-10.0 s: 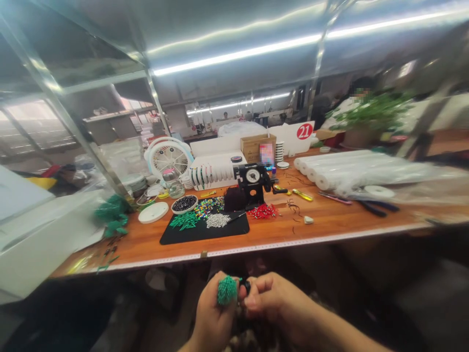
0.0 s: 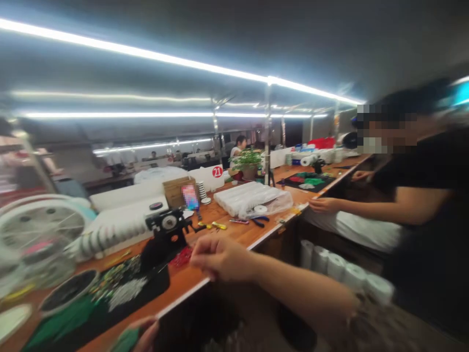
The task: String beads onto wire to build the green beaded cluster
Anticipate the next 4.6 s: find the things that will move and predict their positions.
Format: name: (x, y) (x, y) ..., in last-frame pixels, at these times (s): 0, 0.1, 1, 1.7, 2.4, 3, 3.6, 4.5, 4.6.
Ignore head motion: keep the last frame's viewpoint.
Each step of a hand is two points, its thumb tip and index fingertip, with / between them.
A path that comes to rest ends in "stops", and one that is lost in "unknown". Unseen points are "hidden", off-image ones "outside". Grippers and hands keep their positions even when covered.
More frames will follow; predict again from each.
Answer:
green beaded cluster: hidden outside hidden (81, 316) outside outside outside outside outside
right hand: (186, 268)/(194, 271) (181, 238)/(190, 240) (158, 264)/(168, 266) outside outside outside outside outside outside

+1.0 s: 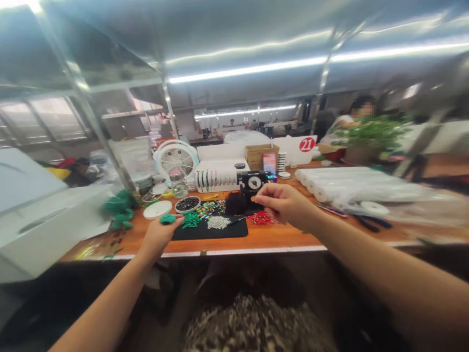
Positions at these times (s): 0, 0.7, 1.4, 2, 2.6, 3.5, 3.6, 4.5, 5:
green beaded cluster: hidden (192, 213) (225, 267) (219, 272) (221, 273) (228, 273) (234, 275) (228, 271) (237, 278)
right hand: (254, 202)/(260, 208) (251, 277)/(258, 286) (249, 268)/(252, 280) (245, 276)/(249, 289) (245, 274)/(246, 286) (248, 278)/(253, 287) (249, 276)/(251, 282) (244, 290)/(250, 301) (246, 283)/(246, 295)

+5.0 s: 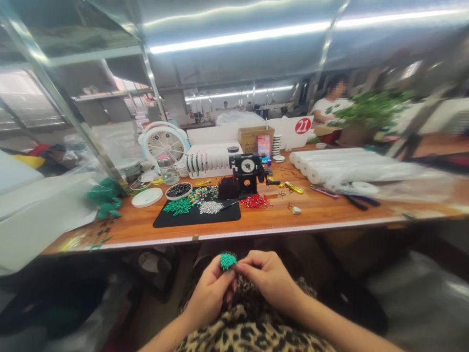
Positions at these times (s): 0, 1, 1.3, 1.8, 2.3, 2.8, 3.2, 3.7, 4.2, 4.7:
green beaded cluster: (228, 261) (227, 262) (220, 259) (214, 258) (219, 258) (224, 260) (224, 258) (229, 258) (204, 251) (202, 249)
left hand: (238, 265)/(234, 270) (242, 266)/(239, 268) (234, 260)/(232, 275) (230, 258)/(227, 266) (235, 264)/(226, 279) (239, 269)/(229, 281) (236, 266)/(229, 274) (236, 268)/(236, 272) (217, 254)/(215, 266) (214, 248)/(214, 249)
right hand: (237, 266)/(237, 276) (234, 255)/(235, 265) (235, 256)/(237, 267) (237, 261)/(237, 266) (240, 284)/(241, 284) (242, 288)/(242, 289) (237, 268)/(245, 274) (232, 273)/(238, 288) (237, 285)/(246, 301) (241, 279)/(254, 294)

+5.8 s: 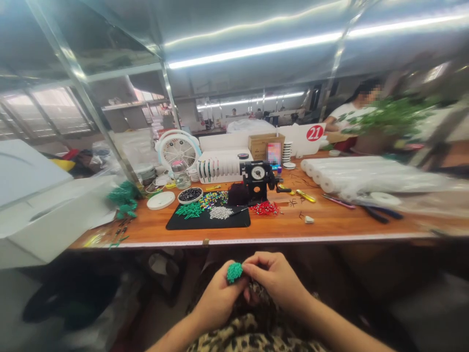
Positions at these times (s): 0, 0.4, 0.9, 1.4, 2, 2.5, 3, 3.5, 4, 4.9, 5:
green beaded cluster: (234, 272) (232, 268) (224, 262) (229, 260) (226, 260) (226, 261) (228, 262) (230, 266) (223, 264) stops
left hand: (250, 273)/(244, 283) (245, 270)/(242, 283) (238, 264)/(239, 260) (239, 263)/(242, 265) (239, 263)/(241, 266) (241, 264)/(235, 283) (241, 267)/(233, 280) (243, 271)/(236, 279) (232, 263)/(227, 273) (240, 270)/(239, 285) (238, 269)/(237, 287)
right hand: (243, 265)/(243, 277) (245, 265)/(247, 279) (247, 273)/(249, 283) (250, 267)/(249, 276) (246, 270)/(248, 279) (247, 269)/(249, 278) (243, 274)/(246, 281) (244, 271)/(242, 276) (245, 291)/(248, 301) (242, 263)/(246, 275) (244, 263)/(246, 274)

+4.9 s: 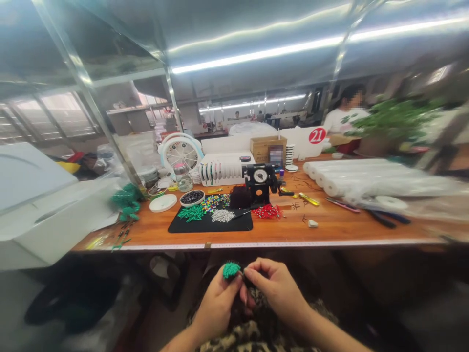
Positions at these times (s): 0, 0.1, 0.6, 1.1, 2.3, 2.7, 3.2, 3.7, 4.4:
green beaded cluster: (232, 270) (228, 268) (225, 266) (226, 266) (226, 266) (217, 263) (205, 255) (154, 235) (227, 266)
left hand: (243, 274)/(242, 290) (241, 273)/(239, 292) (239, 271)/(232, 282) (239, 270)/(231, 283) (236, 270)/(233, 281) (227, 266)/(227, 278) (216, 258)/(215, 266) (176, 234)/(168, 240) (237, 267)/(231, 276)
right hand: (245, 267)/(249, 280) (247, 267)/(249, 278) (246, 272)/(249, 281) (244, 274)/(246, 284) (244, 289)/(248, 300) (243, 289)/(247, 299) (251, 286)/(257, 300) (286, 256)/(290, 267) (240, 284)/(240, 291)

